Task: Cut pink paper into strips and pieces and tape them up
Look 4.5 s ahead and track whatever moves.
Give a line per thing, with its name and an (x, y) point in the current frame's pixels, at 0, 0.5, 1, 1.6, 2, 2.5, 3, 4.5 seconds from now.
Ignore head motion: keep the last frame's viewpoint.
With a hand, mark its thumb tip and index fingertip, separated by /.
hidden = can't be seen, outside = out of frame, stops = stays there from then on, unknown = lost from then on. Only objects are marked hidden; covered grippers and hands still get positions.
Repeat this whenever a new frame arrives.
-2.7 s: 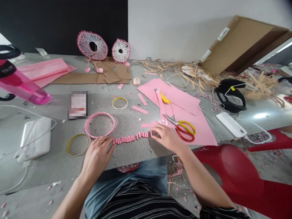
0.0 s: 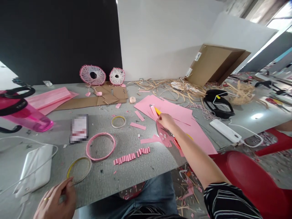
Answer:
long pink paper strip: (156, 116) (156, 116) (157, 121) (156, 120) (133, 180) (134, 171) (134, 162) (133, 158)
left hand: (68, 185)/(70, 178) (68, 186)/(71, 179) (69, 185)/(72, 178) (70, 192)/(73, 185) (122, 184)/(127, 177) (115, 177)/(118, 176) (113, 170)/(112, 172) (111, 166)/(112, 167)
right hand: (159, 120)/(159, 120) (159, 111)/(158, 112) (158, 122)/(157, 123) (157, 115)/(153, 114) (141, 174)/(140, 177) (156, 158)/(154, 162) (157, 152)/(156, 155) (156, 149)/(155, 152)

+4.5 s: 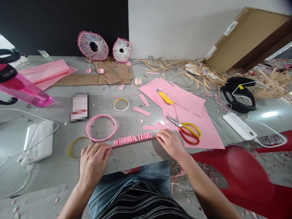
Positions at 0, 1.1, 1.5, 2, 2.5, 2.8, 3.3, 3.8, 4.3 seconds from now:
long pink paper strip: (133, 143) (133, 146) (134, 144) (133, 142) (133, 142) (133, 142) (133, 145) (133, 137) (134, 145)
left hand: (110, 147)/(111, 148) (109, 152)/(111, 153) (109, 150)/(110, 152) (109, 149)/(110, 150) (109, 148)/(110, 150) (109, 148)/(110, 149) (110, 152)/(110, 155) stops

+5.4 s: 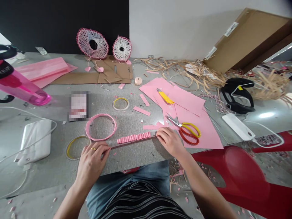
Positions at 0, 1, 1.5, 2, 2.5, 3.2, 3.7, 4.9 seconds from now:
long pink paper strip: (133, 142) (113, 161) (128, 149) (132, 142) (132, 142) (132, 141) (130, 151) (130, 152)
left hand: (109, 149)/(109, 151) (84, 173)/(85, 178) (101, 156)/(102, 158) (107, 148)/(108, 150) (107, 148)/(108, 149) (107, 146)/(108, 148) (102, 160)/(107, 159) (87, 162)/(89, 164)
right hand: (159, 135)/(156, 138) (144, 144)/(142, 148) (156, 137)/(156, 141) (159, 133)/(156, 136) (158, 133)/(156, 136) (158, 133)/(156, 136) (163, 145)/(157, 147) (178, 144)/(179, 155)

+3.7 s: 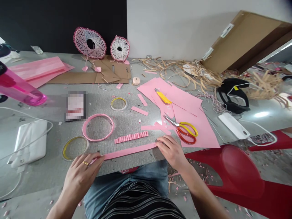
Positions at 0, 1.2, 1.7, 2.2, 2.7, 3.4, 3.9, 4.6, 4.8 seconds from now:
short pink paper strip: (140, 111) (140, 111) (140, 111) (140, 111) (140, 111) (140, 111) (139, 106) (137, 172) (120, 161)
left hand: (99, 161)/(105, 159) (83, 163)/(86, 165) (84, 163)/(86, 165) (88, 166)/(90, 167) (84, 168)/(89, 167) (81, 167)/(86, 165) (79, 179)/(84, 176) (133, 162)/(132, 168) (117, 158)/(119, 159)
right hand: (160, 144)/(155, 147) (175, 144)/(176, 155) (175, 143)/(176, 154) (175, 144)/(176, 155) (176, 144)/(176, 155) (152, 120)/(150, 120) (144, 110)/(142, 112) (136, 180)/(140, 173) (141, 176)/(143, 175)

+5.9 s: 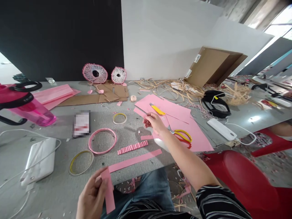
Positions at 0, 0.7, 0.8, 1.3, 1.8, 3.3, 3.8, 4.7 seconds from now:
short pink paper strip: (109, 191) (127, 165) (129, 180) (102, 160) (73, 182) hidden hidden hidden
short pink paper strip: (142, 111) (136, 173) (135, 175) (150, 159) (154, 126) (149, 123) stops
large white tape roll with yellow core: (81, 162) (81, 162) (81, 162) (81, 162) (81, 162) (71, 174) (130, 181) outside
left hand: (108, 179)/(106, 169) (130, 170)/(130, 172) (129, 170)/(129, 172) (105, 156)/(103, 151) (72, 177)/(71, 180) (80, 182)/(76, 179) (121, 181)/(127, 180) outside
right hand: (145, 117)/(144, 119) (139, 177)/(135, 176) (135, 177)/(136, 182) (151, 161)/(154, 170) (158, 129)/(157, 131) (166, 153)/(162, 152) (138, 172)/(135, 172) (162, 218)/(158, 210)

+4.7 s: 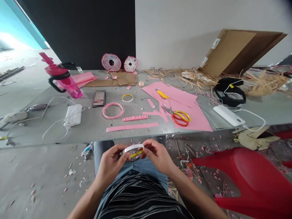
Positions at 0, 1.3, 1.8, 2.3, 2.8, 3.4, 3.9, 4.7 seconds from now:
large white tape roll with yellow core: (134, 151) (136, 182) (131, 192) (132, 188) (127, 181) (135, 180) (129, 175) (126, 178)
red and yellow scissors: (177, 116) (177, 116) (177, 116) (177, 116) (177, 116) (177, 116) (176, 115) (159, 186)
left hand: (129, 151)/(130, 151) (132, 181)/(134, 178) (132, 185)/(136, 179) (133, 186)/(138, 180) (134, 185)/(136, 177) (133, 176)/(133, 177) (129, 173)/(128, 172) (126, 175)/(126, 176)
right hand: (143, 150)/(142, 148) (143, 176)/(140, 174) (141, 187)/(136, 184) (141, 188)/(141, 186) (140, 181)/(140, 182) (148, 164)/(145, 166) (175, 117)/(176, 115) (154, 199)/(152, 183)

